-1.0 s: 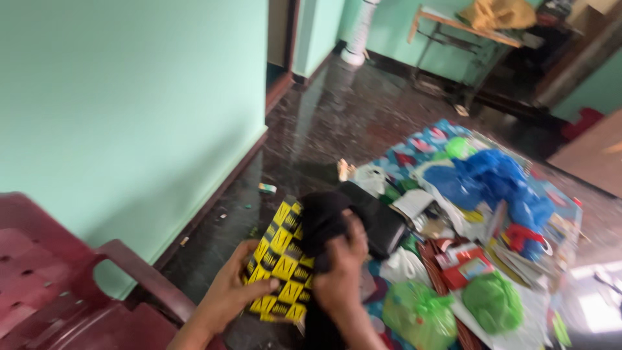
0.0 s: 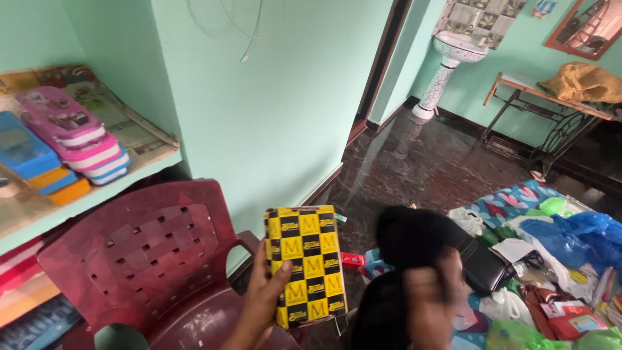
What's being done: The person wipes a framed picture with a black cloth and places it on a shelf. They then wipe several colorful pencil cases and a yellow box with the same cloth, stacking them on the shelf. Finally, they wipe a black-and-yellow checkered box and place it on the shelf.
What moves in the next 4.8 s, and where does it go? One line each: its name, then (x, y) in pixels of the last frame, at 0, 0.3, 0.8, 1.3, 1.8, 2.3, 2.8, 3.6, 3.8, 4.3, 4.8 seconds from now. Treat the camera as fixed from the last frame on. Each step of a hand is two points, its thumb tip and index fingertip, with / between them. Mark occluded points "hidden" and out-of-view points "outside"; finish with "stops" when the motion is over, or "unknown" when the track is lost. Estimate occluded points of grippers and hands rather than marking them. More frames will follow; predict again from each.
black-and-yellow checkered box: (305, 264) (291, 252) (316, 201) (343, 207) (359, 212) (344, 228) (331, 235) (300, 249) (285, 264) (192, 262) (185, 282)
black cloth: (406, 262) (312, 253) (332, 232) (454, 216) (388, 191) (374, 172) (355, 181) (334, 256) (321, 212) (238, 280) (241, 280)
left hand: (288, 263)/(277, 236) (293, 262)/(276, 226) (300, 212)/(286, 188) (343, 210)/(305, 183) (355, 213)/(332, 184) (340, 218)/(339, 197) (314, 225)/(330, 217) (272, 256)/(286, 244) (261, 275)/(275, 258) (146, 268)/(176, 245) (144, 296)/(147, 272)
right hand: (388, 265)/(408, 247) (300, 280)/(308, 244) (332, 290)/(328, 260) (498, 209)/(495, 186) (381, 204)/(385, 181) (365, 189)/(371, 170) (357, 208)/(348, 185) (329, 271)/(330, 259) (325, 243)/(314, 220) (251, 318)/(238, 313) (237, 293)/(230, 284)

